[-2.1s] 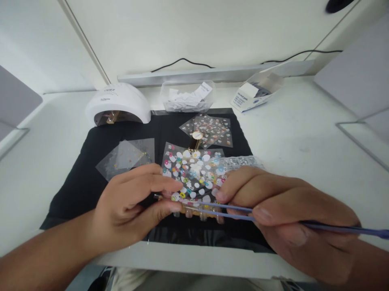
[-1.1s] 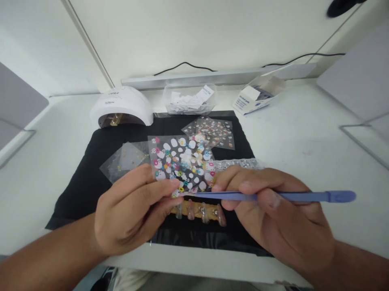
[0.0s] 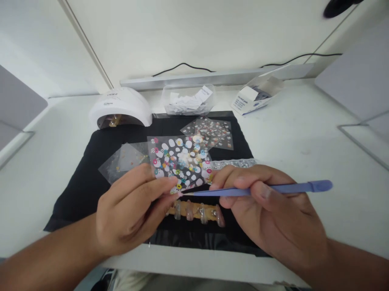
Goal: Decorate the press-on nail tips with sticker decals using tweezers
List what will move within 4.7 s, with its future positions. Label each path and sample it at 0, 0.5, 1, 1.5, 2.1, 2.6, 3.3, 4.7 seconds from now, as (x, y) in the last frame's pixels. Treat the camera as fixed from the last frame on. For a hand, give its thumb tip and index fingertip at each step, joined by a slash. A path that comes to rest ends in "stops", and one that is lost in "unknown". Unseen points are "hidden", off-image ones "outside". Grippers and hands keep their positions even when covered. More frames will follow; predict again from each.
blue-purple tweezers: (258, 191) (274, 194) (267, 193) (266, 193) (251, 193) (224, 193) (222, 199) (192, 170)
colorful cartoon sticker sheet: (179, 164) (177, 159) (169, 151) (166, 151) (151, 158) (151, 163) stops
tiny pink-white sticker decal: (181, 195) (185, 197) (184, 202) (183, 205) (185, 215) (170, 214) (154, 219) (153, 201)
left hand: (169, 187)/(175, 184) (170, 184)/(175, 176) (158, 174)/(162, 160) (158, 179)/(164, 163) (156, 170)/(153, 162) (135, 171)/(142, 167) (155, 215)/(161, 192) (154, 207)/(153, 199)
right hand: (256, 182)/(240, 187) (269, 182)/(248, 190) (257, 184)/(238, 193) (257, 186)/(240, 194) (235, 188)/(221, 192) (208, 191)/(198, 199) (207, 196)/(192, 203) (177, 173)/(177, 179)

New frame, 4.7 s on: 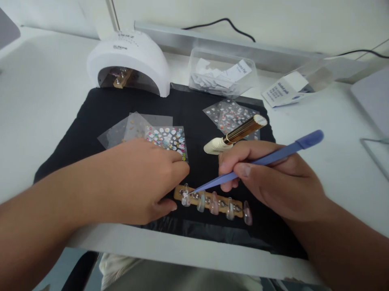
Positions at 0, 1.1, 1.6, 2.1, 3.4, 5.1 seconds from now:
blue-purple tweezers: (257, 165) (247, 159) (243, 158) (242, 158) (258, 160) (254, 159)
left hand: (170, 195)/(169, 186) (181, 202)/(177, 193) (181, 201)/(178, 193) (181, 201)/(178, 191) (152, 201)/(145, 208) unknown
right hand: (226, 164)/(223, 172) (217, 161)/(222, 162) (214, 161)/(219, 160) (214, 162)/(218, 162) (219, 161)/(222, 166) (215, 165)/(218, 167)

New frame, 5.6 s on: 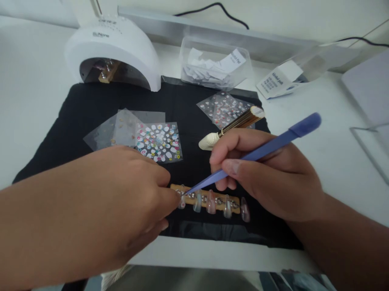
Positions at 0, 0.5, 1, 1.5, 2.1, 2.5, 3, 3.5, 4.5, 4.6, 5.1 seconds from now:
blue-purple tweezers: (253, 157) (276, 159) (285, 163) (285, 165) (305, 168) (310, 168) (301, 173) (316, 185) hidden hidden hidden
colorful cartoon sticker sheet: (158, 142) (158, 142) (158, 142) (158, 142) (158, 142) (158, 142) (158, 142) (158, 142) (178, 145) (178, 144) (181, 147)
right hand: (212, 162)/(216, 166) (229, 161)/(229, 166) (249, 167)/(239, 171) (247, 165)/(240, 171) (274, 168)/(257, 170) (279, 171)/(260, 171) (273, 174)/(255, 179) (290, 187)/(266, 193) unknown

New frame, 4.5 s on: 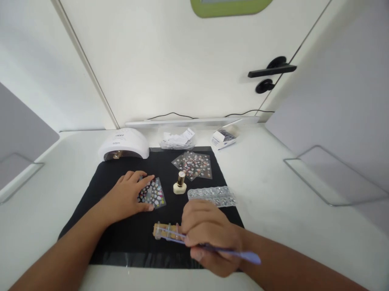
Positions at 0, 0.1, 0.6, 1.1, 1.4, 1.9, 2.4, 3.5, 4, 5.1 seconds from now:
blue-purple tweezers: (207, 246) (210, 269) (215, 288) (241, 254) (222, 245) (214, 235) (205, 224) (206, 220) (206, 224) (205, 219)
colorful cartoon sticker sheet: (151, 193) (151, 192) (150, 193) (149, 186) (158, 192) (154, 188) (161, 193) (158, 189) (159, 193) (161, 196)
left hand: (148, 202)/(153, 176) (149, 203)/(155, 177) (150, 199)/(155, 181) (153, 196)/(150, 182) (159, 203)/(158, 177) (146, 182)/(144, 174) (157, 204)/(150, 196) (148, 200)/(141, 181) (148, 199)/(149, 194) (153, 209)/(156, 192)
right hand: (195, 256)/(186, 253) (197, 282)/(186, 269) outside (227, 259)/(217, 256) (215, 254)/(204, 251) (213, 244)/(197, 237) (203, 230)/(189, 226) (202, 221)/(189, 220) (201, 227)/(187, 226) (205, 225)/(191, 220)

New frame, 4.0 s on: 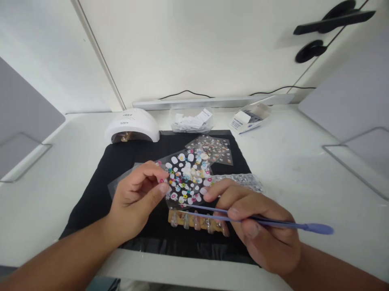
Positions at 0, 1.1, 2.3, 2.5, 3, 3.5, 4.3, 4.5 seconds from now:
blue-purple tweezers: (258, 220) (258, 214) (253, 217) (256, 217) (255, 216) (260, 217) (263, 213) (262, 212)
colorful cartoon sticker sheet: (185, 176) (188, 180) (181, 191) (180, 190) (181, 189) (182, 183) (189, 182) (190, 182)
left hand: (167, 184)/(170, 178) (172, 196)/(176, 176) (167, 193)/(168, 170) (170, 194)/(168, 169) (168, 192)/(165, 165) (165, 197)/(165, 163) (168, 204)/(176, 187) (171, 208)/(179, 191)
right hand: (247, 223)/(228, 220) (256, 222)/(235, 213) (249, 224)/(227, 216) (248, 224)/(229, 216) (249, 223)/(229, 214) (254, 219)/(235, 213) (256, 215)/(239, 207) (257, 214)/(240, 208)

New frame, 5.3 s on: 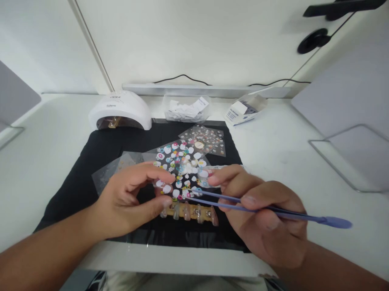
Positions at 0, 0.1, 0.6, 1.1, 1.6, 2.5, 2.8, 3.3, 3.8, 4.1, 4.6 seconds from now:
blue-purple tweezers: (269, 209) (273, 211) (319, 210) (331, 222) (334, 225) (276, 196) (272, 199) (266, 196) (258, 195) (256, 195) (254, 194)
colorful cartoon sticker sheet: (182, 170) (182, 169) (179, 166) (179, 165) (177, 164) (128, 125) (131, 128) (129, 124) (146, 129) (133, 139) (136, 139)
left hand: (166, 198)/(174, 181) (166, 198)/(175, 181) (165, 194)/(171, 177) (166, 194)/(172, 174) (162, 191)/(170, 173) (113, 139)/(123, 122) (117, 139)/(127, 124) (113, 137)/(125, 123) (142, 144)/(148, 130) (134, 135)/(134, 119) (131, 171)/(132, 164)
right hand: (265, 212)/(244, 205) (270, 216)/(247, 209) (318, 211)/(294, 207) (326, 225)/(299, 221) (329, 229)/(303, 225) (305, 195)/(276, 195) (293, 201)/(272, 198) (277, 200)/(261, 195) (265, 196)/(249, 195) (261, 197)/(246, 195) (260, 192)/(245, 195)

